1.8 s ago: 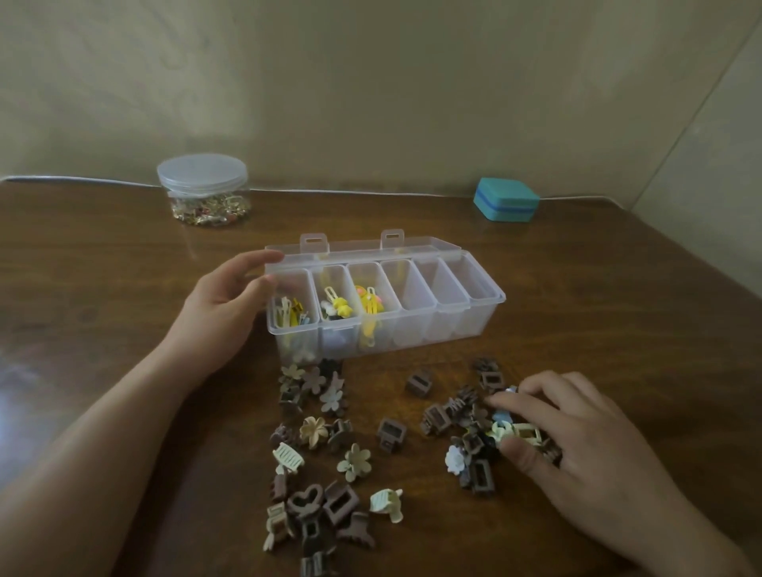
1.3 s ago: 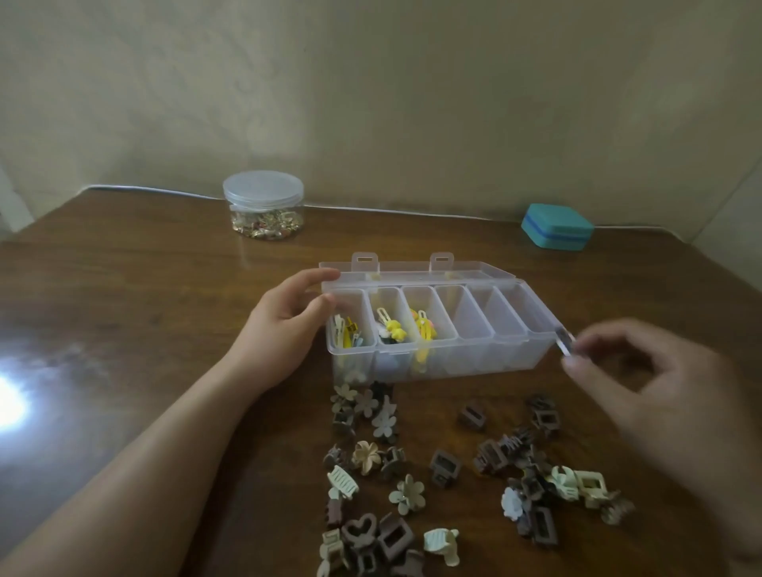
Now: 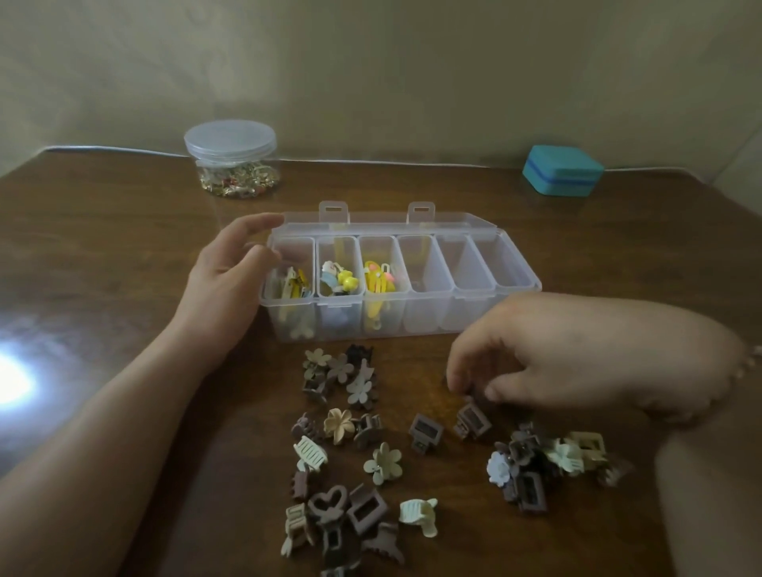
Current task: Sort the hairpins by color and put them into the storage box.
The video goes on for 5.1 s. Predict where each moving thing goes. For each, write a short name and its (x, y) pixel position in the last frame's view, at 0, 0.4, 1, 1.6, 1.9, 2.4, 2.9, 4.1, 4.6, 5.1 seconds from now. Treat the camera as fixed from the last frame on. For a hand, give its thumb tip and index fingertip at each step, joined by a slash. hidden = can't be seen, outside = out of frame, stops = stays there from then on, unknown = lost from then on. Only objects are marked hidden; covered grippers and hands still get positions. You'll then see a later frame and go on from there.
yellow star clip: hidden hidden (530, 450) (530, 450) (520, 445) (487, 392) (485, 387) (487, 378) (426, 285) hidden
right hand: (474, 391)/(436, 398) (503, 446)/(465, 396) (510, 429)/(489, 394) (509, 433)/(492, 390) (502, 450)/(506, 429) (495, 396)/(494, 395) (475, 417)/(461, 376) (487, 378)/(449, 360) (414, 310)/(409, 317) (382, 274)/(362, 267)

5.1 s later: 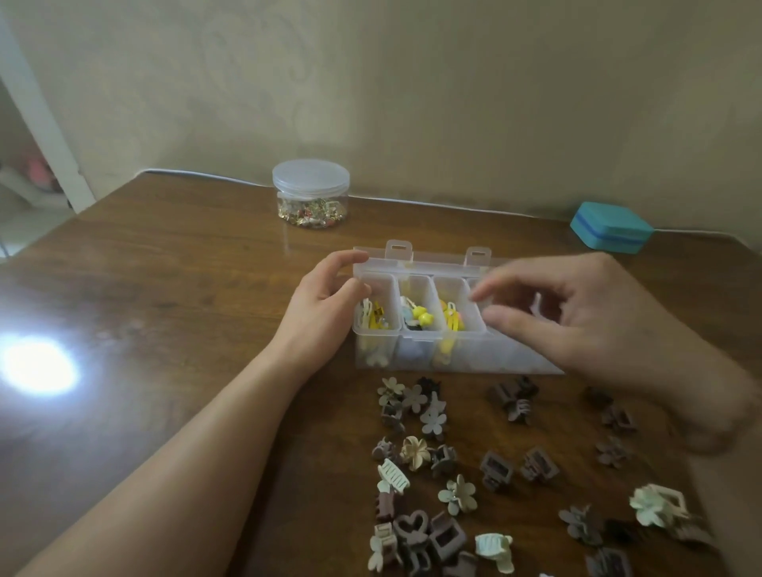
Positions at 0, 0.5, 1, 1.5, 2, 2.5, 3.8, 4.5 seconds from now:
gray flower claw clip: (433, 421) (433, 421) (433, 421) (434, 427) (504, 319) hidden hidden hidden
right hand: (481, 320)/(462, 312) (481, 399)/(449, 357) (491, 318)/(484, 317) (445, 434)/(422, 423) (520, 308)/(504, 301) (452, 407)/(425, 379) (497, 410)/(481, 387) (518, 360)/(500, 352)

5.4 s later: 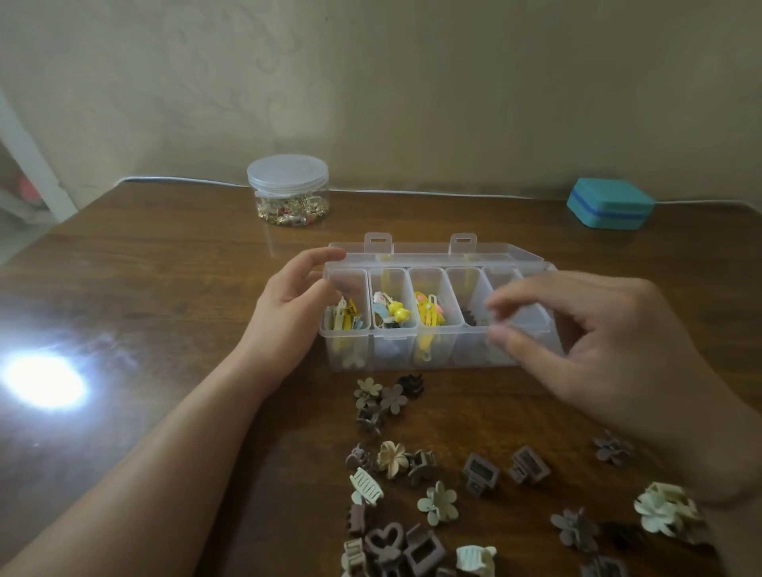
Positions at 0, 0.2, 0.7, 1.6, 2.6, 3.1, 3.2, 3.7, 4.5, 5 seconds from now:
gray-brown square claw clip: (481, 473) (475, 469) (499, 293) hidden hidden hidden hidden hidden hidden hidden
brown square claw clip: (529, 465) (529, 465) (529, 465) (492, 405) hidden hidden hidden hidden hidden hidden
olive flower claw clip: (423, 465) (423, 465) (423, 465) (423, 465) (417, 469) (476, 300) (474, 309) (474, 309) hidden hidden
right hand: (482, 337)/(469, 316) (465, 494)/(434, 436) (502, 309)/(505, 298) (481, 433)/(454, 393) (418, 471)/(397, 457) (493, 297)/(490, 283) (482, 309)/(473, 303) (445, 489)/(401, 474) (490, 291)/(481, 282) (455, 342)/(443, 323)

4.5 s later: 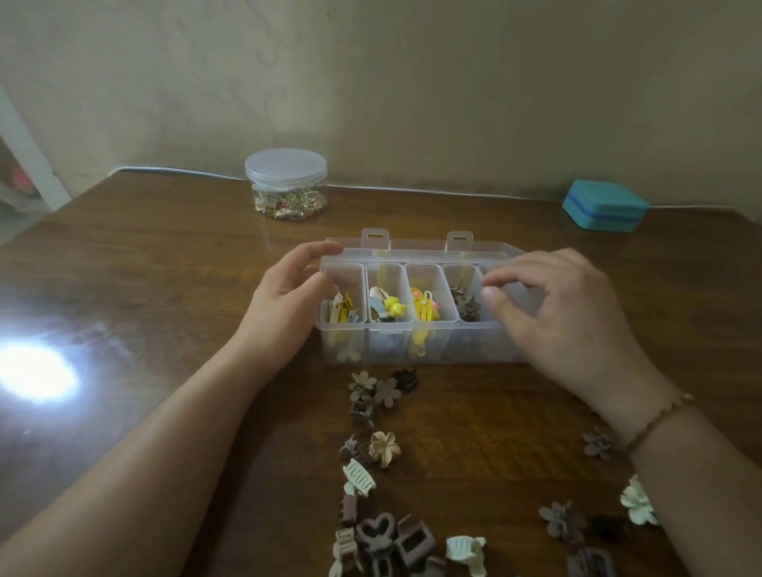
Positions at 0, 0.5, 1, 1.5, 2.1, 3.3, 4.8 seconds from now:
mauve flower claw clip: (387, 393) (387, 393) (399, 409) (468, 305) hidden hidden hidden
black claw clip: (405, 379) (405, 379) (405, 379) (405, 379) (423, 394) hidden hidden
small black claw clip: (607, 527) (607, 527) (607, 527) (607, 527) (607, 527) (607, 527) (524, 273)
left hand: (337, 284)/(350, 248) (338, 284)/(350, 247) (335, 285)/(349, 248) (337, 285)/(349, 249) (337, 284)/(349, 248) (314, 292)/(334, 250) (317, 290)/(339, 244)
right hand: (485, 288)/(476, 279) (450, 336)/(439, 318) (411, 426)/(397, 421) (475, 288)/(464, 290) (411, 393)/(376, 373) (598, 546)/(552, 443) (505, 289)/(505, 272)

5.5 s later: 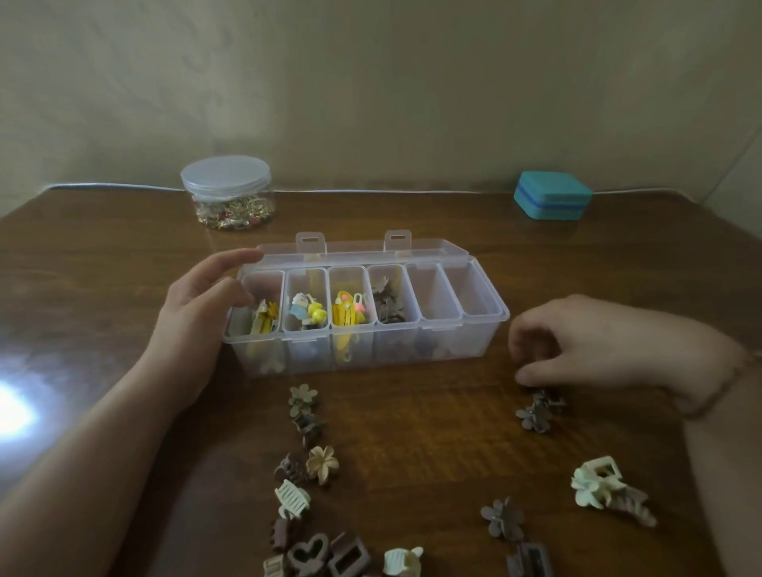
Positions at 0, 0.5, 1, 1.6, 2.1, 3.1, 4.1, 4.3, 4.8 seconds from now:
small brown square claw clip: (549, 400) (549, 400) (546, 397) (455, 289) hidden hidden hidden hidden hidden
cream square claw clip: (605, 471) (605, 471) (605, 471) (605, 471) (605, 471) (605, 471) (605, 471) (605, 471) (571, 383)
left hand: (248, 303)/(274, 257) (260, 302)/(283, 253) (252, 301)/(276, 256) (263, 302)/(288, 253) (256, 301)/(280, 255) (278, 297)/(291, 249) (269, 298)/(293, 249) stops
right hand: (511, 380)/(506, 366) (450, 290)/(448, 276) (554, 418)/(525, 384) (462, 294)/(451, 272) (520, 458)/(498, 423) (561, 375)/(528, 319) (474, 308)/(463, 288) (559, 380)/(552, 364) (553, 402)/(549, 359)

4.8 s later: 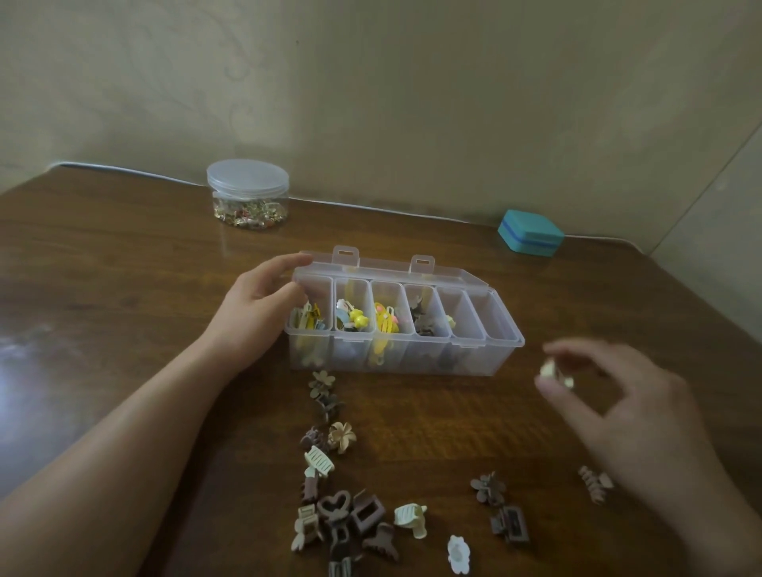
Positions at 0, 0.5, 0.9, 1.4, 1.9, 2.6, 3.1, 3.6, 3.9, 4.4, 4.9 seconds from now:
cream square claw clip: (555, 374) (446, 320) stops
beige wavy claw clip: (595, 483) (595, 483) (596, 479) hidden hidden (434, 304) hidden hidden hidden hidden hidden
dark olive claw clip: (327, 406) (327, 406) (327, 406) (327, 406) (327, 406) (327, 406) (327, 406) (325, 415) (371, 370) (436, 306) (436, 306)
left hand: (305, 294)/(321, 254) (304, 291)/(316, 254) (304, 296)/(320, 256) (306, 292)/(320, 253) (285, 294)/(303, 254) (288, 294)/(307, 254) (290, 292)/(307, 253) (286, 294)/(305, 255) (279, 294)/(300, 255) (290, 291)/(306, 253) (289, 293)/(306, 252)
right hand: (535, 394)/(535, 360) (531, 357)/(527, 329) (560, 473)/(569, 446) (460, 285)/(457, 286) (410, 372)/(394, 347) (361, 443)/(349, 432) (443, 315)/(444, 324) (354, 398)/(307, 387) (357, 385)/(347, 391) (445, 291)/(441, 290) (344, 441)/(300, 437)

